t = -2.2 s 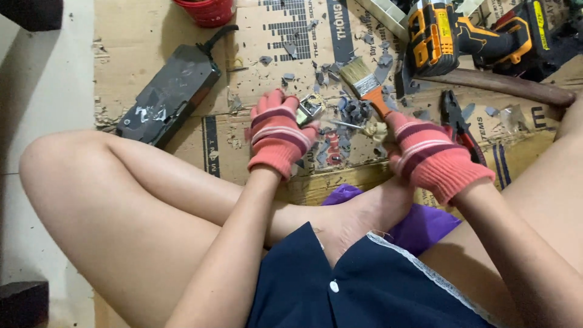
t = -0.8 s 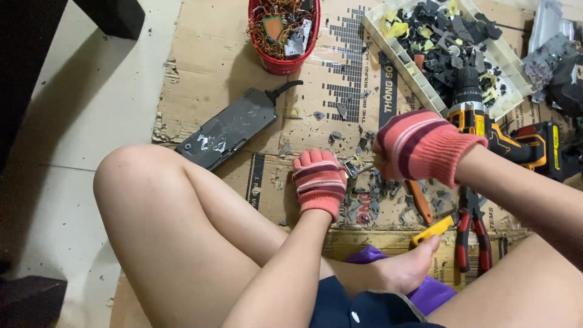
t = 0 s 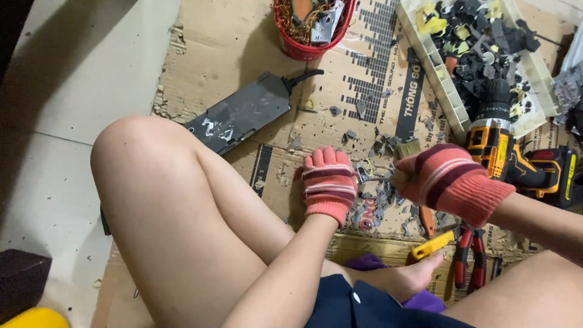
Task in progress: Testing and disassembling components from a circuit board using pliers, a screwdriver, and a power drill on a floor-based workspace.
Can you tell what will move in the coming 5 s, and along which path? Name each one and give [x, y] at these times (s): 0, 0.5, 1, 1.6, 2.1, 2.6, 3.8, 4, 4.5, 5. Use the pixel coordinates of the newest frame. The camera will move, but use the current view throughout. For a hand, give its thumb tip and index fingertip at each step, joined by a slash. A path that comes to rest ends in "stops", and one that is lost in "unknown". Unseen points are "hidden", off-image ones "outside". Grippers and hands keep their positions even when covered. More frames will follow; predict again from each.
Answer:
screwdriver with wrapped handle: [392, 179] [396, 192] [397, 194] [401, 190] [391, 196] hidden hidden [370, 201] [373, 203] [379, 192]
left hand: [351, 168]/[336, 163] [351, 171]/[337, 155] [351, 171]/[333, 128] [349, 171]/[332, 134] [348, 170]/[332, 135] [347, 171]/[334, 135] [358, 171]/[337, 132] [353, 170]/[336, 132] [349, 172]/[336, 132] [346, 172]/[330, 130]
right hand: [402, 171]/[415, 179] [392, 197]/[399, 199] [382, 198]/[396, 195] [401, 198]/[401, 184] [393, 210]/[398, 206] [389, 211]/[393, 211] [373, 207]/[375, 207] [366, 195]/[365, 198] [414, 202]/[370, 200] [414, 218]/[402, 195]

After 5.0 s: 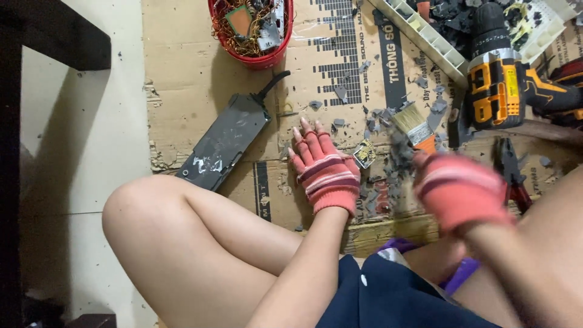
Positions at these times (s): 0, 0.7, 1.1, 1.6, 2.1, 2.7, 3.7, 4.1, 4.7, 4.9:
screwdriver with wrapped handle: [380, 173] [381, 153] [383, 151] [384, 152] [383, 146] [382, 151] [390, 147] [391, 148] [391, 151] [384, 149]
right hand: [427, 189]/[410, 167] [400, 152]/[380, 151] [401, 150]/[384, 148] [398, 149]/[383, 148] [395, 148]/[381, 147] [385, 147]/[374, 143] [403, 145]/[387, 142] [394, 206]/[387, 203] [402, 157]/[389, 152] [390, 146]/[383, 145]

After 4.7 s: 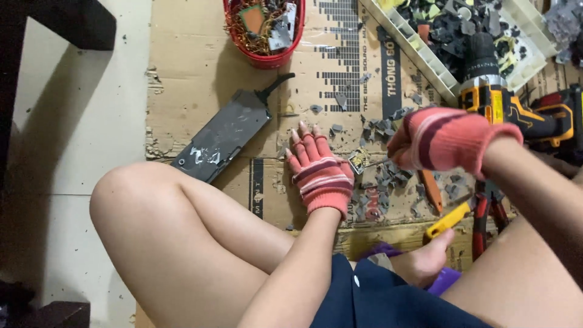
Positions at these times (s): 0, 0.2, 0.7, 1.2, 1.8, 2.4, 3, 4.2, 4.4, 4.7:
small electronic component with metal frame: [359, 161] [358, 161] [358, 162] [359, 162] [357, 163] [358, 162] [364, 172] [361, 168] stops
screwdriver with wrapped handle: [387, 161] [381, 159] [380, 166] [382, 166] [384, 175] [389, 189] [393, 202] [377, 202] stops
left hand: [344, 163]/[315, 131] [343, 163]/[315, 130] [343, 163]/[314, 131] [344, 164]/[314, 130] [341, 164]/[315, 132] [339, 165]/[316, 135] [365, 182]/[350, 165] [355, 186]/[347, 165] stops
right hand: [397, 167]/[385, 162] [387, 156]/[380, 155] [391, 169]/[379, 165] [394, 169]/[383, 168] [398, 192]/[389, 193] [377, 193]/[379, 187] [391, 223]/[391, 203] [371, 220]/[377, 212] [374, 220]/[378, 211] [376, 218]/[378, 210]

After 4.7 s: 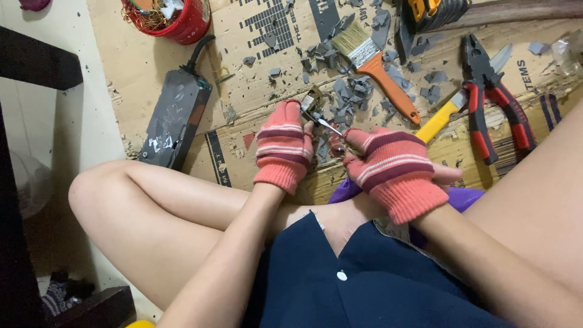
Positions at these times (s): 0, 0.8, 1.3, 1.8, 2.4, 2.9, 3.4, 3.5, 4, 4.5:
small electronic component with metal frame: [311, 103] [315, 106] [315, 105] [315, 107] [315, 108] [295, 107] [304, 106] stops
screwdriver with wrapped handle: [344, 138] [335, 126] [331, 125] [347, 116] [331, 120] [325, 113] [319, 105] [317, 108] [313, 106] [310, 107]
left hand: [311, 124]/[296, 108] [315, 125]/[301, 107] [313, 125]/[300, 106] [313, 127]/[299, 106] [322, 129]/[300, 95] [311, 121]/[271, 79] [316, 123]/[267, 74] [316, 122]/[268, 75] [320, 120]/[268, 75] [321, 120]/[266, 73]
right hand: [343, 153]/[349, 144] [345, 148]/[344, 138] [340, 151]/[340, 145] [354, 123]/[339, 113] [332, 134]/[327, 123] [315, 123]/[318, 112] [319, 117]/[322, 104] [320, 117]/[320, 106] [314, 114]/[317, 106] [312, 112]/[317, 109]

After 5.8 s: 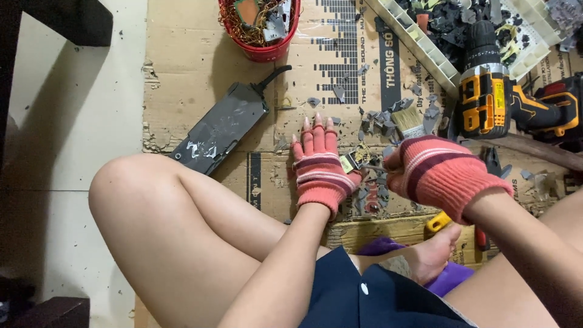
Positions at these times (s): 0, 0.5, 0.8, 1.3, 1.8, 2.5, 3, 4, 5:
small electronic component with metal frame: [354, 159] [354, 162] [354, 160] [353, 162] [354, 162] [353, 163] [352, 161] [372, 166] [382, 181]
screwdriver with wrapped handle: [385, 169] [380, 159] [376, 174] [386, 173] [386, 172] [376, 158] [371, 176] [443, 177] [432, 172]
left hand: [363, 174]/[329, 122] [363, 174]/[328, 121] [363, 173]/[327, 121] [360, 176]/[325, 121] [361, 177]/[326, 121] [363, 176]/[326, 121] [353, 174]/[319, 118] [355, 173]/[354, 162] [379, 186]/[381, 171]
right hand: [392, 178]/[385, 169] [384, 167]/[386, 166] [372, 176]/[377, 174] [389, 183]/[384, 176] [389, 182]/[385, 173] [381, 165]/[373, 162] [359, 173]/[363, 172] [403, 190]/[396, 188] [381, 187]/[381, 186]

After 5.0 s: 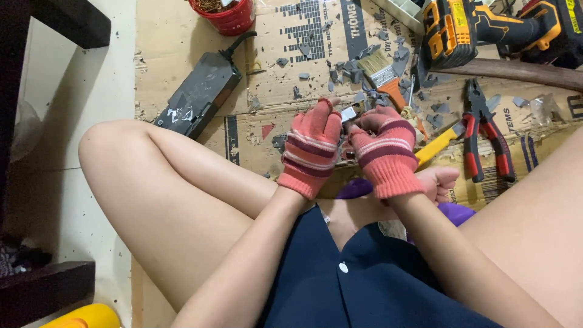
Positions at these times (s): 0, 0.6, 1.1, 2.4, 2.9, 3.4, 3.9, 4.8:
small electronic component with metal frame: [349, 117] [340, 119] [324, 105] [319, 112] [328, 73] hidden hidden hidden
screwdriver with wrapped handle: [408, 108] [409, 107] hidden [408, 123] stops
orange and black cordless drill: [478, 30] [478, 30] [478, 30] [478, 30] [478, 30] [478, 19] [507, 12] [462, 82]
left hand: [338, 114]/[341, 101] [322, 116]/[330, 94] [334, 118]/[310, 86] [243, 87]/[264, 40] [343, 62]/[332, 51] [275, 50]/[305, 44] [261, 61]/[302, 37] [327, 52]/[339, 67]
right hand: [354, 128]/[357, 129] [380, 121]/[380, 125] [347, 119]/[356, 91] [321, 98]/[321, 93] [362, 103]/[357, 94] [480, 45]/[486, 5] [439, 25]/[436, 10] [446, 110]/[454, 118]

